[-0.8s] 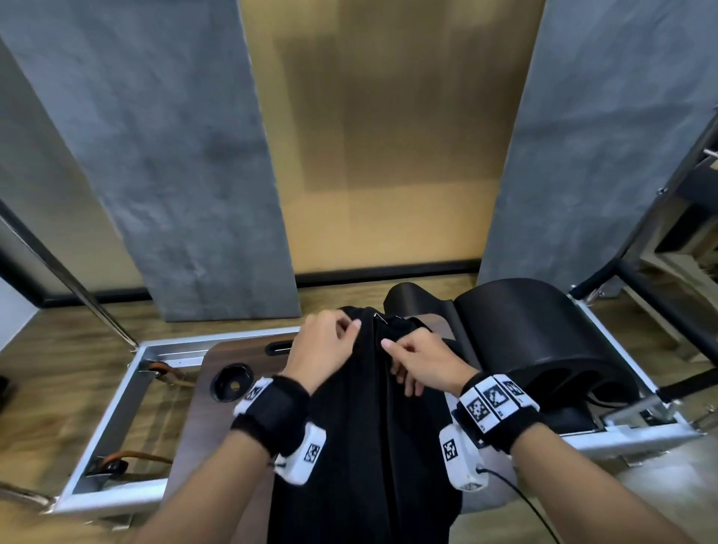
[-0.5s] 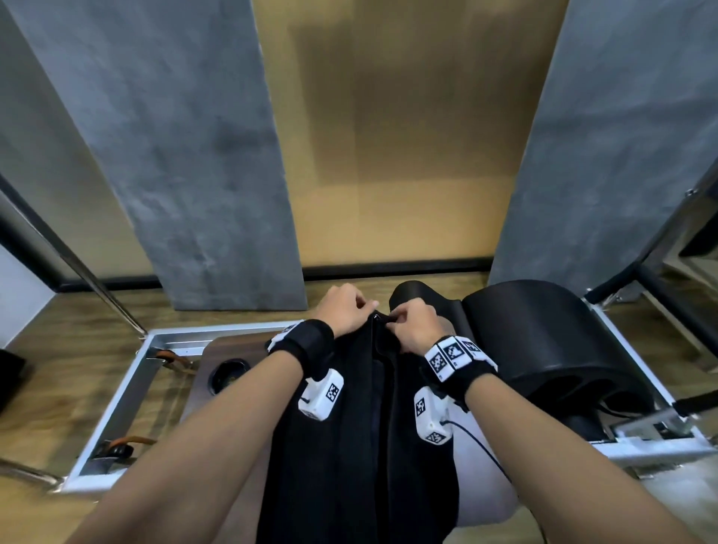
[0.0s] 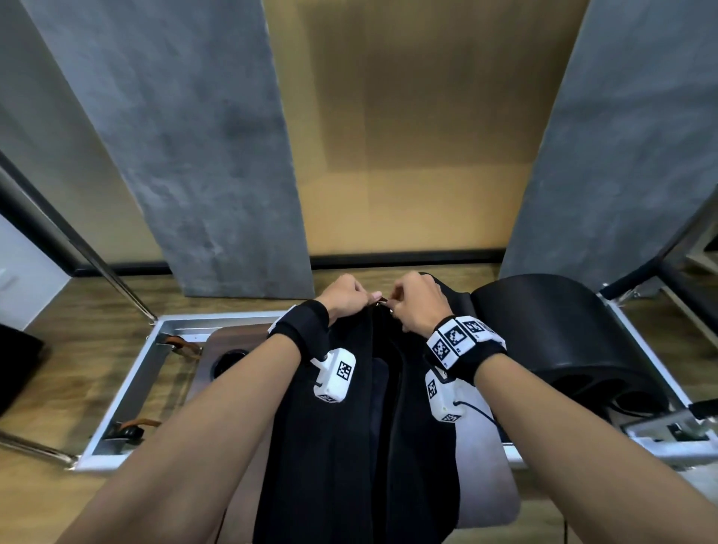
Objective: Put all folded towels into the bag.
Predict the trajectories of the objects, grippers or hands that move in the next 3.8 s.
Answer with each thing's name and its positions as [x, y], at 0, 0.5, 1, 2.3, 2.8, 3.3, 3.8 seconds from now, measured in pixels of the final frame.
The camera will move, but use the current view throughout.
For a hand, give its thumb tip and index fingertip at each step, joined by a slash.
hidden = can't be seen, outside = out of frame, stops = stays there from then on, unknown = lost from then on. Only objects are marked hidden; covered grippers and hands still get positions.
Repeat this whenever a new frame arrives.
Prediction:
black fabric bag: [365, 421] [364, 419] [355, 424] [339, 494] [329, 478] [346, 532] [377, 460]
left hand: [382, 294]/[369, 303] [375, 296]/[369, 310] [365, 290]/[358, 286] [286, 459]/[286, 464] [258, 510]/[272, 539] outside/[415, 513] [374, 494]/[344, 424]
right hand: [391, 303]/[393, 308] [383, 297]/[387, 296] [375, 376]/[378, 376] outside/[366, 525] outside/[323, 495] [356, 498]/[383, 458] [484, 529]/[492, 528]

